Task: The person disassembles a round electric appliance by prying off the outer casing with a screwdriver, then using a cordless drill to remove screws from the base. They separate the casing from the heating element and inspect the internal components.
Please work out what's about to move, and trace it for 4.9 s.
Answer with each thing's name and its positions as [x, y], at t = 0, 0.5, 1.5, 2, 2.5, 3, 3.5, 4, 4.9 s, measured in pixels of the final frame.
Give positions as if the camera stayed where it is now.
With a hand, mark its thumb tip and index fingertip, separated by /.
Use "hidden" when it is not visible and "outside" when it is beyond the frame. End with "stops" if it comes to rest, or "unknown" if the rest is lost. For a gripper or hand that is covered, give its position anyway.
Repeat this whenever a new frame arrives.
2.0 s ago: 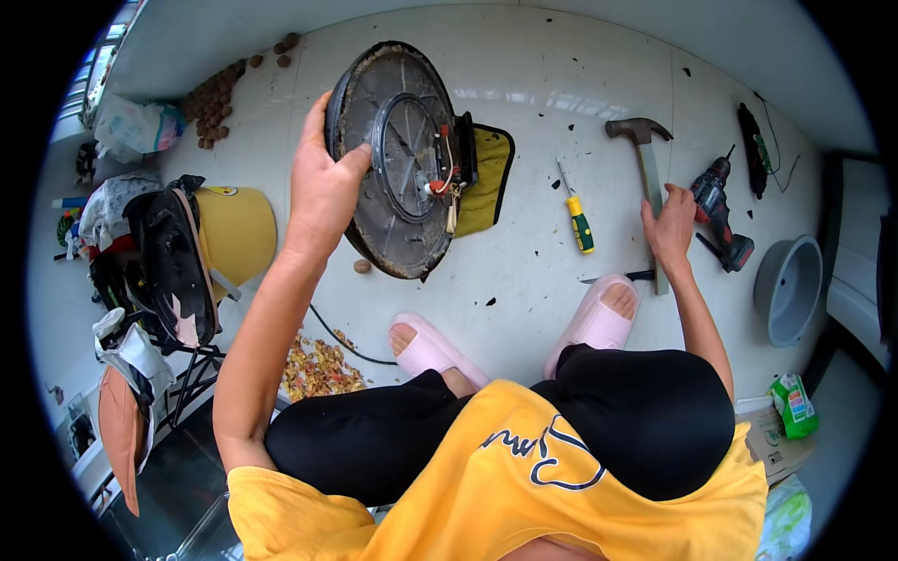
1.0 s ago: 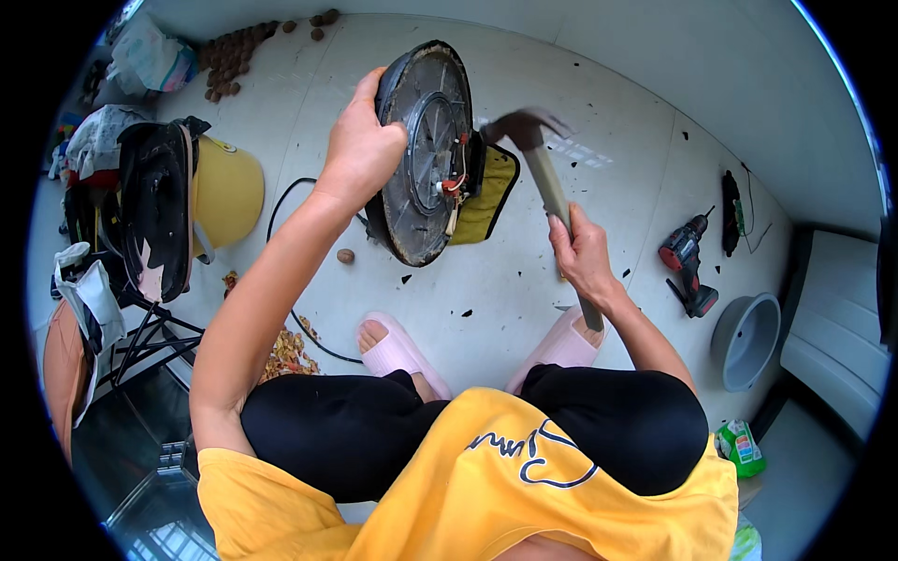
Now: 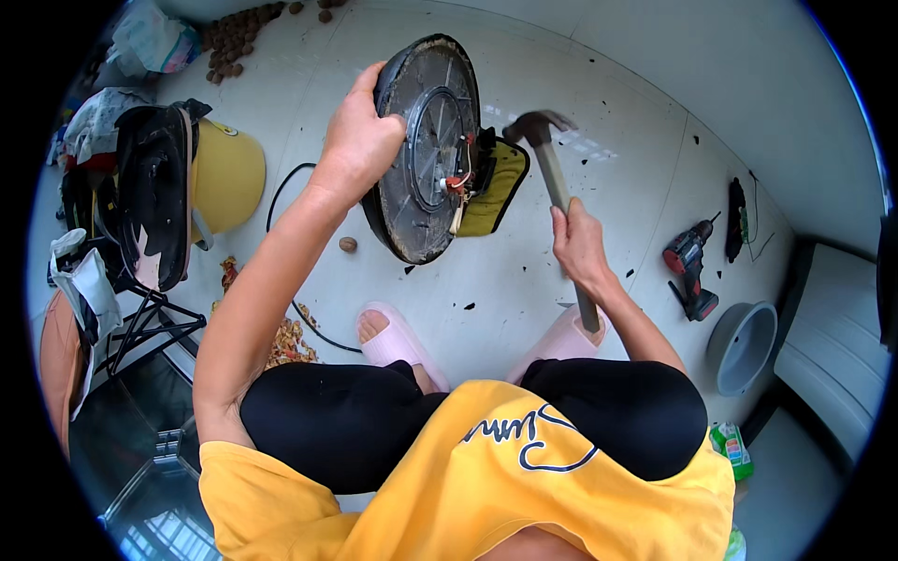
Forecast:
round metal appliance heating plate with wires: [427, 149] [412, 148] [418, 181] [416, 188] [416, 187] [400, 188] [399, 161] [397, 160] [389, 164]
claw hammer: [554, 185] [538, 190] [558, 190] [538, 214] [544, 214] [570, 187] [553, 211] [543, 212] [545, 196]
left hand: [395, 121]/[388, 71] [376, 126]/[368, 74] [390, 132]/[393, 99] [386, 138]/[388, 102] [392, 137]/[393, 98] [366, 143]/[373, 109] [360, 130]/[356, 85] [359, 126]/[354, 83] [347, 138]/[342, 92]
right hand: [552, 214]/[560, 221] [538, 214]/[548, 219] [555, 229]/[564, 230] [544, 240]/[552, 237] [541, 246]/[553, 242] [557, 236]/[569, 236] [548, 244]/[559, 246] [539, 243]/[550, 241] [547, 229]/[562, 237]

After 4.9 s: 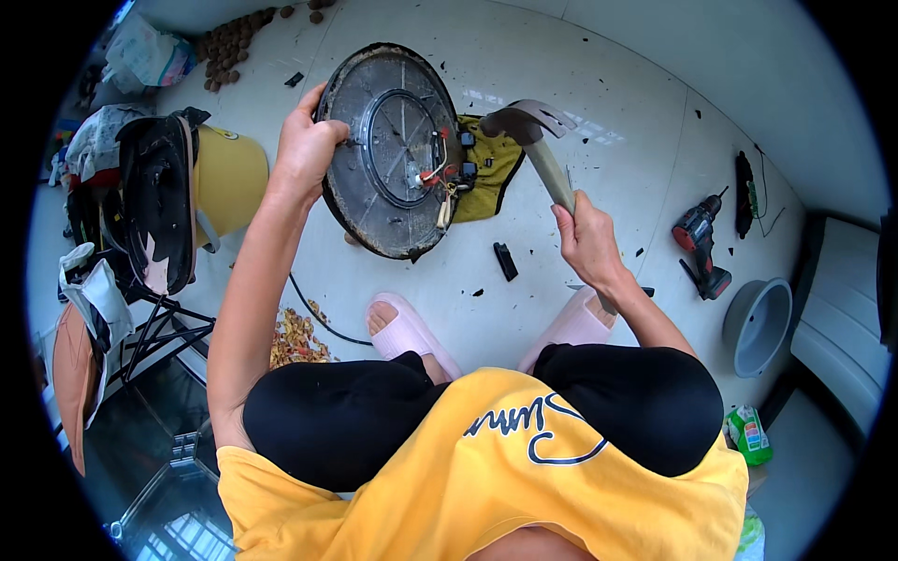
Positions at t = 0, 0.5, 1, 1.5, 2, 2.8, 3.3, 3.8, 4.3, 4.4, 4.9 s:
round metal appliance heating plate with wires: [390, 150] [351, 170] [374, 196] [405, 201] [413, 204] stops
claw hammer: [551, 175] [607, 175] [612, 163] stops
left hand: [347, 126]/[339, 83] [273, 171]/[275, 136] [287, 228]/[292, 221] [336, 237]/[343, 228] [349, 226]/[352, 217] [371, 204]/[368, 192] [492, 215]/[482, 203] [484, 204]/[474, 199] [483, 211]/[472, 207] stops
right hand: [555, 208]/[570, 216] [607, 172]/[599, 189] [611, 164]/[625, 160] [482, 228]/[475, 235] [483, 230]/[475, 236] [504, 225]/[500, 224] [474, 240]/[490, 238] [466, 242]/[485, 238] [466, 247]/[486, 239] [465, 246]/[484, 239] [473, 251]/[485, 243]

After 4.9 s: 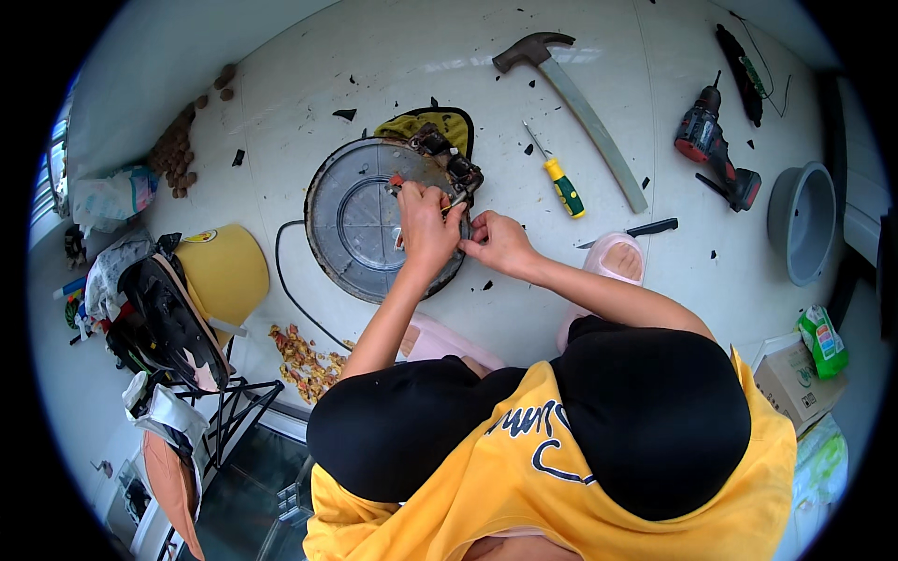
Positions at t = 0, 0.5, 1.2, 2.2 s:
left hand: [459, 207]/[444, 205] [424, 220]/[415, 202] [343, 271]/[345, 271] [348, 267]/[348, 269]
right hand: [465, 247]/[477, 232] [505, 156]/[504, 154] [442, 129]/[441, 119] [509, 146]/[505, 142]

